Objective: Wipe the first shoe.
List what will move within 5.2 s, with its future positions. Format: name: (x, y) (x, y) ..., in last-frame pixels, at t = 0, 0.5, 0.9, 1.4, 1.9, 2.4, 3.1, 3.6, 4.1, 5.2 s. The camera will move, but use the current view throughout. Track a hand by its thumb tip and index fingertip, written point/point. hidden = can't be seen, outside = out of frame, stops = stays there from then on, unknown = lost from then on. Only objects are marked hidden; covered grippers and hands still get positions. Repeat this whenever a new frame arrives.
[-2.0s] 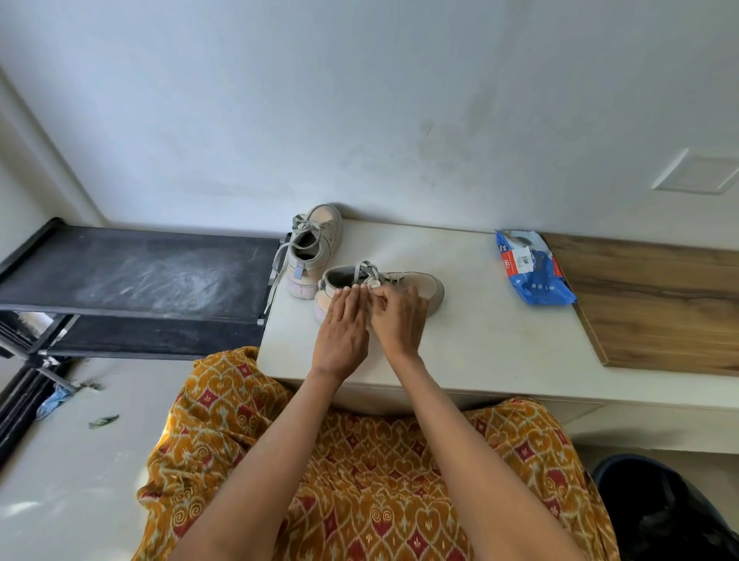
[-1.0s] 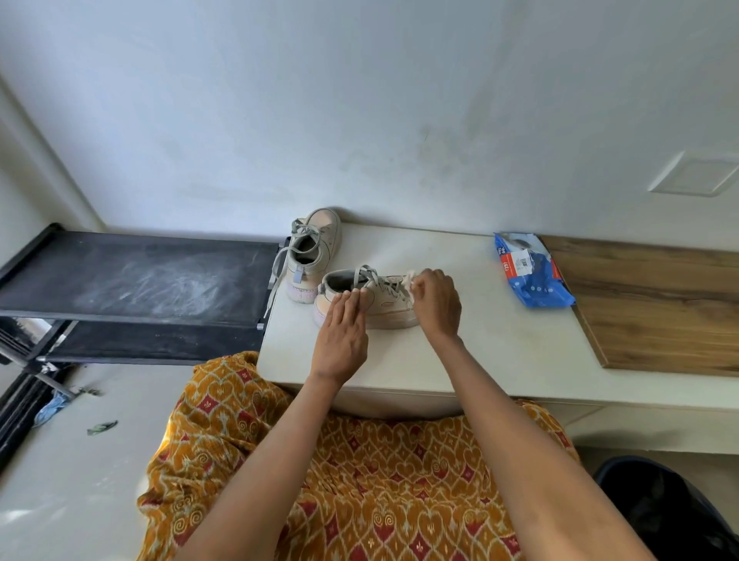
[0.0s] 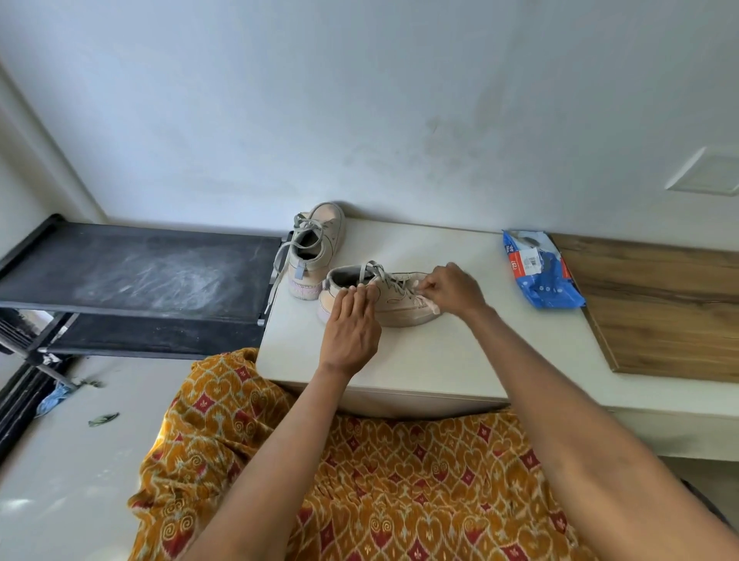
crumpled white wet wipe: (425, 296) (428, 294) (407, 286) (399, 282) (416, 286) (421, 294) (460, 286) (447, 280) hidden (422, 295)
left hand: (367, 321)/(366, 290) (384, 324)/(367, 287) (381, 324)/(367, 286) (376, 314)/(369, 281) (373, 315)/(370, 283) (372, 311)/(370, 281) (368, 313)/(371, 282) (370, 310)/(370, 281) (372, 313)/(369, 282) (371, 318)/(370, 286)
right hand: (421, 287)/(419, 287) (435, 279)/(433, 281) (416, 289)/(408, 280) (405, 275)/(396, 273) (426, 276)/(420, 275) (445, 295)/(436, 301) (472, 279)/(457, 271) (457, 281)/(439, 274) (410, 284)/(395, 273) (435, 302)/(419, 299)

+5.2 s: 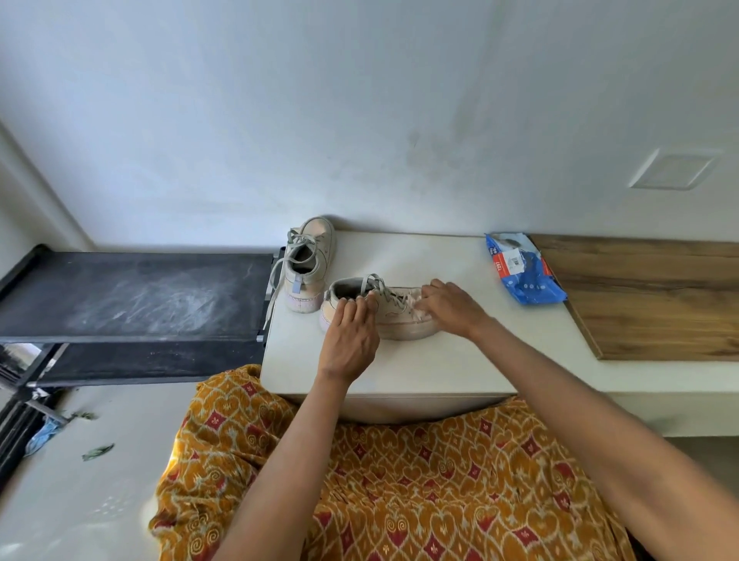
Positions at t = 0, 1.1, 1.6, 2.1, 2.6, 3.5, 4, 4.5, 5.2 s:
beige lace-up sneaker: (383, 310) (394, 316) (389, 313) (390, 312) (390, 312) (388, 317) (393, 311) (399, 309) (395, 287)
crumpled white wet wipe: (416, 301) (439, 296) (444, 301) (426, 308) (433, 289) (435, 308) (437, 293) (423, 313) (429, 286)
left hand: (370, 326)/(367, 295) (364, 312)/(370, 301) (363, 308)/(366, 307) (362, 306)/(366, 306) (367, 316)/(365, 304) (367, 324)/(368, 305) (379, 338)/(379, 326) (375, 329)/(376, 326) (382, 340)/(390, 322)
right hand: (429, 306)/(413, 304) (452, 290)/(437, 285) (460, 293)/(452, 288) (442, 330)/(426, 314) (446, 302)/(432, 285) (445, 305)/(437, 304) (446, 293)/(441, 292) (428, 317)/(424, 308) (430, 285)/(423, 290)

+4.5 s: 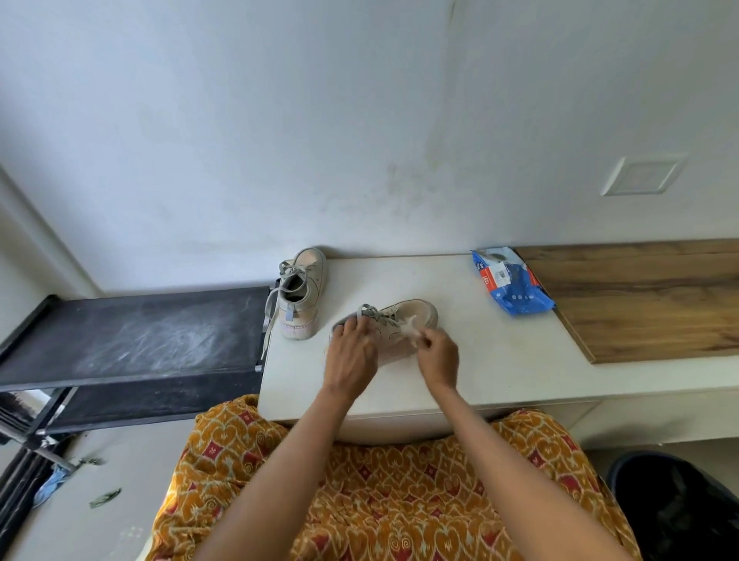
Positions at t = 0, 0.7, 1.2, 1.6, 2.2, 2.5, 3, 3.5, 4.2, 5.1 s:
beige lace-up sneaker: (387, 329) (382, 307) (385, 305) (384, 305) (378, 303) (375, 304) (371, 303) stops
crumpled white wet wipe: (412, 331) (416, 304) (404, 324) (396, 319) (393, 308) (382, 295) (380, 303) (381, 303) (387, 288) (388, 308)
left hand: (365, 349)/(366, 347) (373, 359)/(380, 342) (380, 347)/(384, 323) (380, 354)/(389, 327) (376, 351)/(383, 329) (379, 349)/(384, 332) (361, 343)/(373, 319) (373, 341)/(376, 321) (364, 340)/(371, 320) (367, 346)/(372, 320)
right hand: (417, 334)/(413, 325) (417, 303)/(412, 309) (410, 319)/(403, 323) (398, 323)/(391, 320) (404, 310)/(393, 306) (394, 302)/(383, 295) (392, 312)/(381, 306) (391, 308)/(381, 309) (398, 295)/(387, 284) (394, 315)/(388, 308)

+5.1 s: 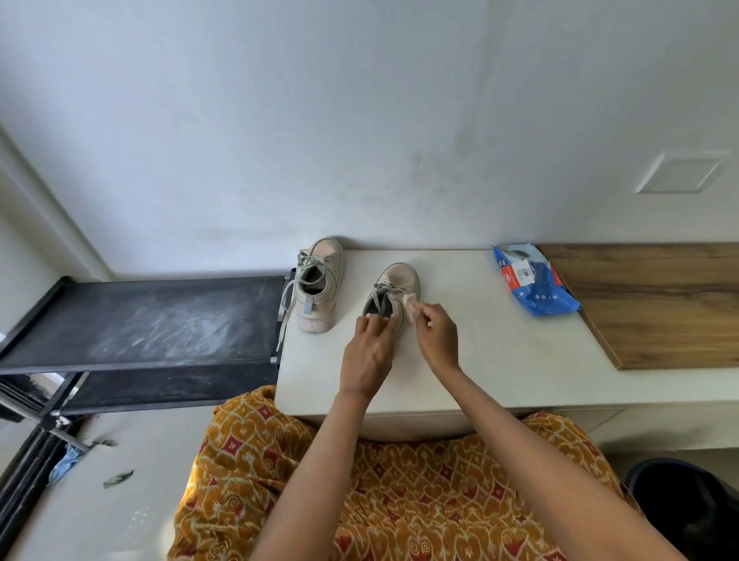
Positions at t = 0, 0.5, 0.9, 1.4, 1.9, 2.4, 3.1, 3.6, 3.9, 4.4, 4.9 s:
beige lace-up sneaker: (390, 301) (387, 302) (392, 308) (397, 317) (388, 316) (392, 315) (384, 316) (379, 309) (379, 319) (376, 316) (379, 308)
crumpled white wet wipe: (410, 304) (383, 309) (430, 298) (438, 281) (396, 297) (415, 269) (409, 266) (370, 319) (395, 270) (370, 304) (363, 326)
left hand: (388, 343)/(394, 316) (369, 333)/(371, 328) (372, 322)/(376, 324) (364, 324)/(362, 322) (360, 322)/(357, 321) (366, 325)/(363, 324) (358, 328)/(356, 327) (352, 332)/(350, 330) (355, 337)/(351, 333) (354, 339)/(349, 335) (354, 340)/(353, 340)
right hand: (416, 312)/(409, 304) (384, 329)/(377, 309) (433, 303)/(436, 290) (449, 289)/(445, 274) (407, 308)/(395, 301) (428, 285)/(413, 281) (421, 288)/(406, 266) (386, 327)/(372, 321) (407, 283)/(390, 271) (385, 308)/(367, 300) (378, 331)/(361, 323)

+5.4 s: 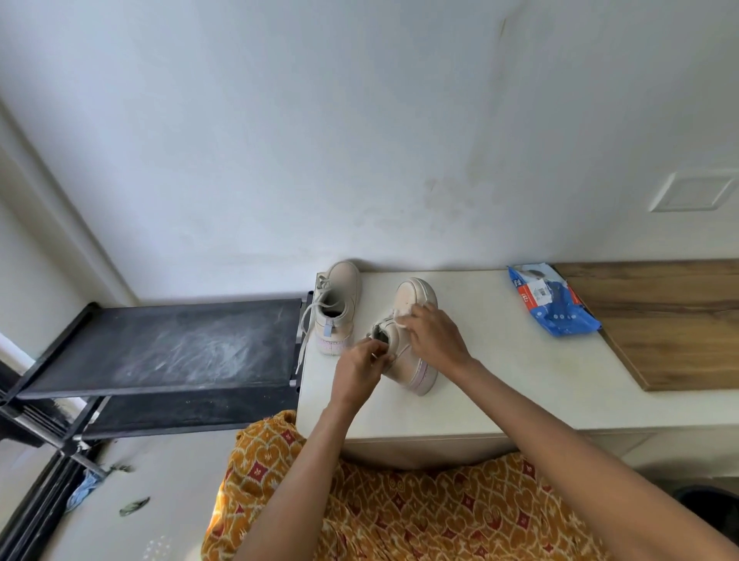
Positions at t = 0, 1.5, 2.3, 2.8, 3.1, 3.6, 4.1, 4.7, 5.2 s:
beige lace-up sneaker: (403, 335) (403, 333) (393, 337) (400, 335) (399, 336) (403, 337) (419, 335) (423, 337) (420, 318)
crumpled white wet wipe: (400, 322) (434, 288) (395, 324) (411, 311) (407, 318) (424, 311) (439, 334) (447, 334) (457, 334)
left hand: (390, 356)/(388, 353) (374, 342)/(377, 337) (364, 343)/(365, 339) (371, 340)/(373, 336) (371, 341)/(372, 337) (376, 341)/(378, 336) (409, 347)/(403, 351) (414, 359)/(420, 347) (440, 340)/(442, 335)
right hand: (414, 325)/(397, 317) (440, 288)/(437, 286) (397, 320)/(397, 325) (415, 313)/(414, 307) (415, 322)/(416, 323) (444, 315)/(434, 313) (447, 344)/(449, 346) (443, 341)/(442, 330) (457, 338)/(453, 333)

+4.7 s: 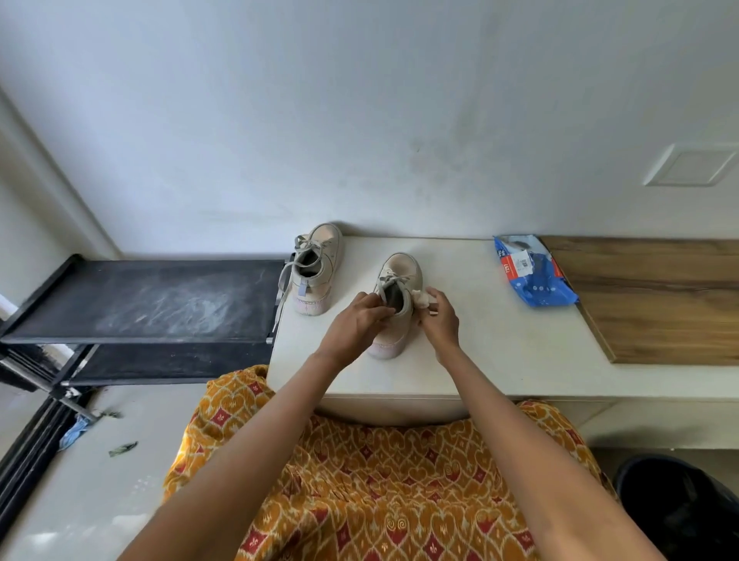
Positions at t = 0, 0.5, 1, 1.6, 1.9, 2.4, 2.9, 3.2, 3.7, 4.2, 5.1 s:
beige lace-up sneaker: (395, 301) (394, 282) stops
crumpled white wet wipe: (423, 300) (432, 300) (437, 283) (427, 293) (424, 318) (426, 324) (428, 324) (424, 318) (425, 320) (419, 322) (422, 293)
left hand: (384, 322)/(391, 311) (412, 304)/(414, 299) (413, 303)/(418, 305) (409, 306)/(417, 304) stops
right hand: (418, 307)/(418, 296) (431, 304)/(428, 299) (442, 287)/(440, 275) (429, 296)/(424, 293) (429, 325)/(425, 318) (432, 325)/(429, 316) (437, 327)/(434, 318) (429, 323)/(428, 313) (433, 328)/(430, 318) (425, 329)/(424, 319) (422, 305)/(425, 296)

